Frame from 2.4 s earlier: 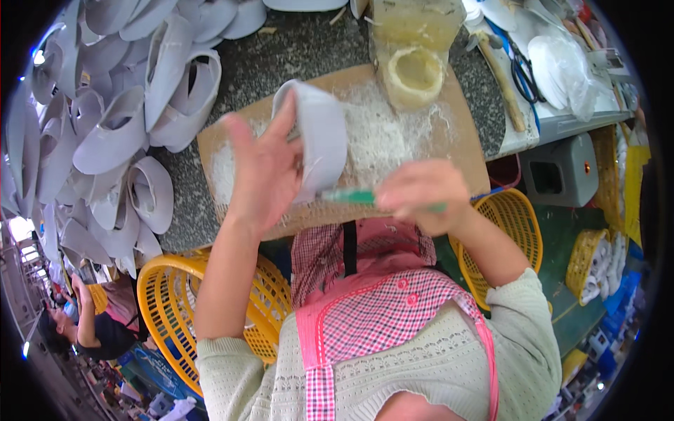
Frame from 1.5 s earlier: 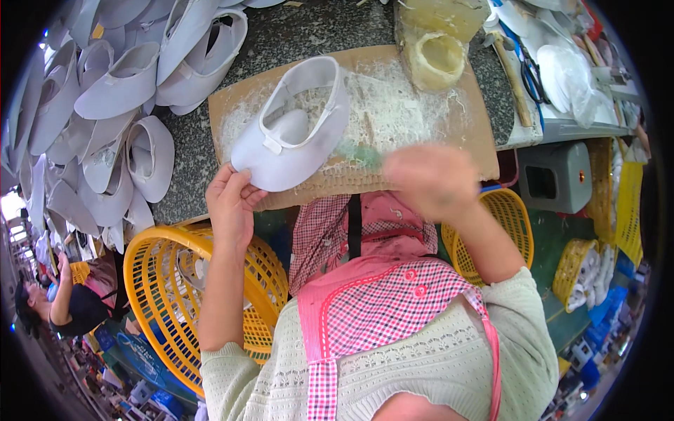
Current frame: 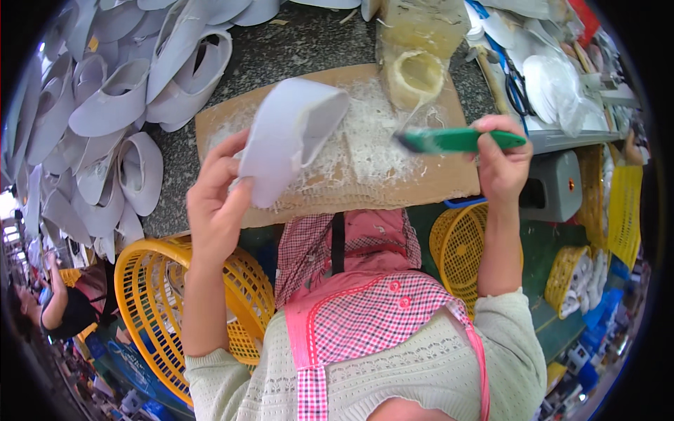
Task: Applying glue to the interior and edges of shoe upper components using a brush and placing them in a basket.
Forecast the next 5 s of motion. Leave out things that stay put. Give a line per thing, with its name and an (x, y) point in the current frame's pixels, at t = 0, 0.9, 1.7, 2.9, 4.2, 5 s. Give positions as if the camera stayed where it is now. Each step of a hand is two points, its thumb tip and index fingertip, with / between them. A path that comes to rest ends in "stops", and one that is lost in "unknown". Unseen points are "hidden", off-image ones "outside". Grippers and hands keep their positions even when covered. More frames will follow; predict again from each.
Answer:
green glue brush: (459, 140) (352, 101) (381, 131) (381, 148) (322, 175) (421, 183)
white shoe upper: (289, 137) (287, 93) (312, 114) (339, 133) (313, 151) (321, 124)
left hand: (245, 182)/(253, 169) (255, 75)/(262, 74) (288, 125)/(296, 102) (350, 219)/(348, 201) (303, 222)/(309, 204) (279, 156)/(286, 151)
right hand: (480, 135)/(478, 124) (358, 111)/(351, 105) (383, 141)/(378, 133) (382, 139)/(378, 129) (338, 183)/(325, 181) (432, 162)/(427, 151)

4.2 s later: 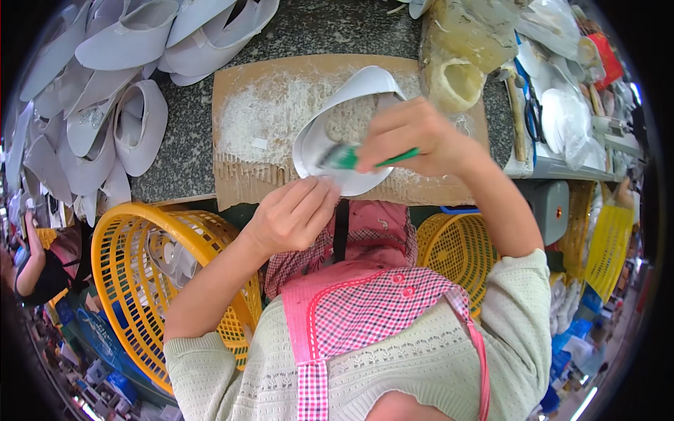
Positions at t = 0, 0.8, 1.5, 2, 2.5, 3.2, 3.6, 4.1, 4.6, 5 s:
green glue brush: (363, 158) (447, 184) (435, 178) (432, 176) (453, 168) (450, 159) (509, 106) (516, 120) (414, 152) (426, 163)
white shoe upper: (348, 131) (372, 105) hidden hidden hidden hidden hidden hidden hidden hidden
white shoe upper: hidden hidden hidden hidden hidden (117, 274) (324, 159) (340, 131) (333, 139) (343, 136)
left hand: (322, 204)/(334, 186) (319, 127)/(328, 124) unknown
right hand: (378, 169)/(367, 164) (461, 166)/(456, 155) (449, 165)/(443, 158) (447, 164)/(442, 156) (472, 158)/(468, 146) (474, 153)/(469, 139) (524, 109)/(522, 99) (526, 121)/(528, 112) (416, 142)/(407, 135) (436, 148)/(429, 141)

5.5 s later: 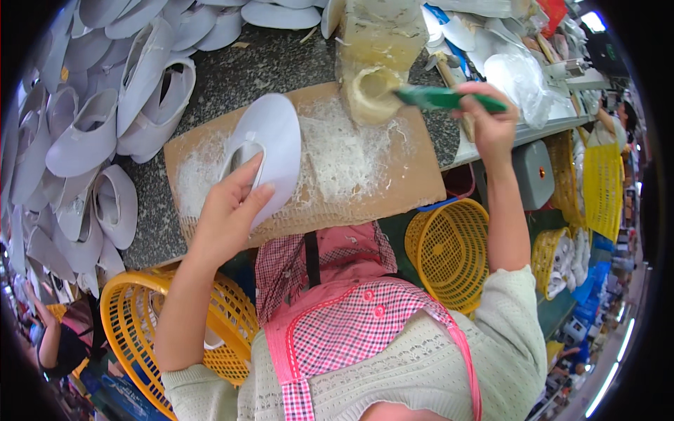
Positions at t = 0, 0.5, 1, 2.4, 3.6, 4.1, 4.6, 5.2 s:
green glue brush: (449, 99) (344, 206) (370, 177) (338, 202) (342, 169) (356, 164) (413, 92) (411, 133)
white shoe upper: (263, 153) (260, 152) (249, 153) (282, 169) (269, 180) (272, 173) (320, 160) (256, 128)
left hand: (268, 185)/(263, 153) (195, 166)/(264, 145) (201, 157)/(261, 142) (214, 144)/(282, 128) (222, 230)/(207, 211) (240, 216)/(233, 201) (277, 194)/(291, 140) (201, 151)/(200, 136)
right hand: (460, 99)/(457, 90) (355, 167)/(345, 160) (385, 172)/(381, 160) (356, 200)/(352, 192) (343, 180)/(335, 168) (366, 162)/(361, 154) (414, 93)/(412, 84) (420, 135)/(415, 125)

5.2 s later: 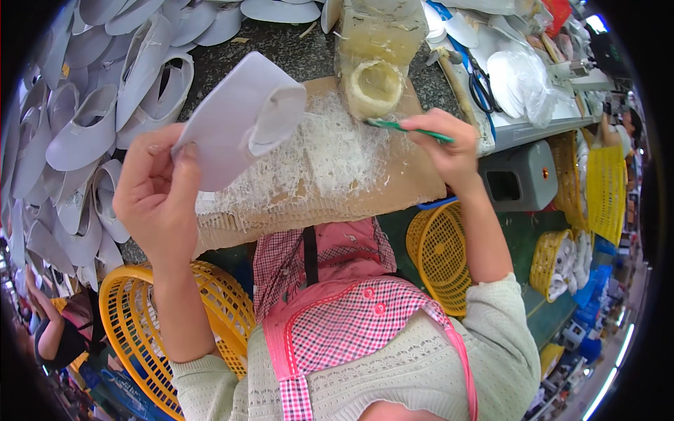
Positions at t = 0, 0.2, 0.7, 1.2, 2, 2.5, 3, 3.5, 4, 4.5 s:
green glue brush: (409, 128) (418, 102) (344, 122) (346, 159) (346, 119) (344, 158) (280, 205) (286, 199) (338, 158) (401, 187)
white shoe upper: (240, 121) (254, 115) (285, 103) (277, 134) (315, 138) (273, 159) (271, 175) (272, 176) (279, 172) (68, 169)
left hand: (191, 145)/(190, 130) (192, 135)/(193, 119) (262, 79)/(271, 63) (234, 132)/(242, 113) (315, 238)/(318, 220) (287, 237)/(293, 214) (271, 244)/(277, 226) (272, 242)/(274, 229) (269, 229)/(274, 214) (48, 166)/(51, 143)
right hand: (418, 131)/(413, 120) (422, 110)/(416, 98) (351, 126)/(342, 119) (358, 153)/(350, 147) (346, 123)/(342, 113) (341, 149)/(336, 145) (290, 190)/(277, 189) (310, 194)/(294, 199) (345, 173)/(333, 171) (411, 169)/(407, 162)

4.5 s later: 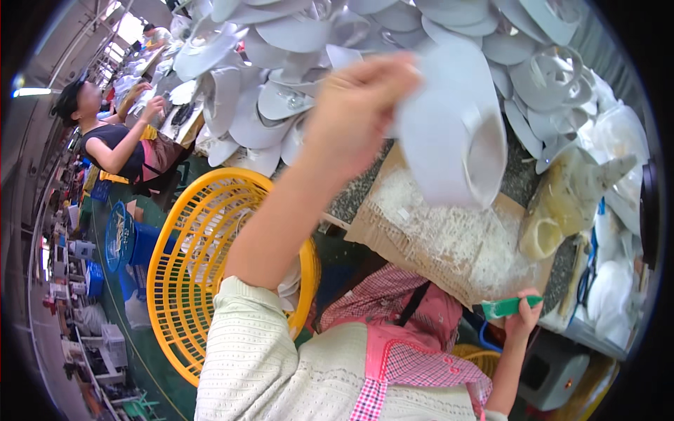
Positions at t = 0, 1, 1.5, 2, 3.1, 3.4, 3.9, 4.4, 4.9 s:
green glue brush: (508, 307) (503, 293) (504, 299) (537, 293) (527, 272) (567, 267) (568, 283) (506, 287) (554, 270)
white shoe upper: (453, 124) hidden outside hidden hidden hidden hidden hidden hidden
white shoe upper: hidden hidden hidden hidden (250, 252) (395, 217) (484, 257) (470, 248) (474, 251)
right hand: (523, 301)/(522, 295) (519, 292)/(517, 285) (518, 296)/(516, 290) (553, 292)/(552, 280) (552, 275)/(548, 265) (574, 269)/(576, 264) (578, 292)/(582, 286) (511, 288)/(509, 283) (546, 281)/(547, 272)

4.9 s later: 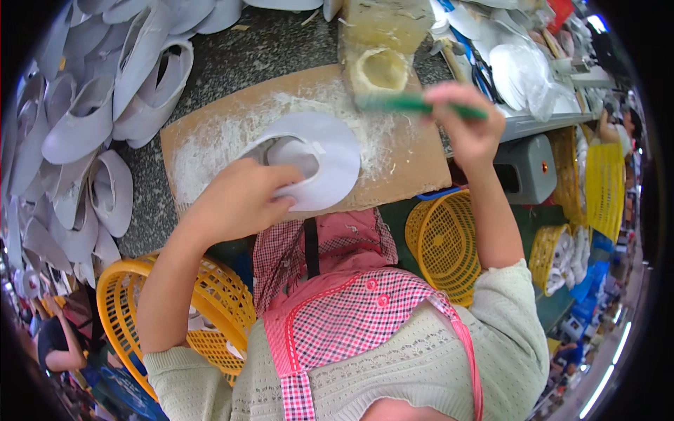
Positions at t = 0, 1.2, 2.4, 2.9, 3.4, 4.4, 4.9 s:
green glue brush: (421, 105) (330, 196) (380, 110) (374, 158) (326, 171) (407, 80) (456, 116)
white shoe upper: (305, 160) (243, 128) (301, 127) (299, 119) (294, 122) (312, 121) (296, 103)
left hand: (276, 209)/(290, 186) (163, 145)/(241, 117) (215, 91)/(280, 88) (308, 80)/(318, 100) (237, 151)/(235, 142) (279, 158)/(283, 113) (212, 112)/(211, 95)
right hand: (421, 124)/(412, 115) (348, 197)/(338, 198) (404, 127)/(407, 110) (388, 164)/(387, 152) (335, 177)/(330, 163) (435, 78)/(434, 67) (474, 116)/(471, 107)

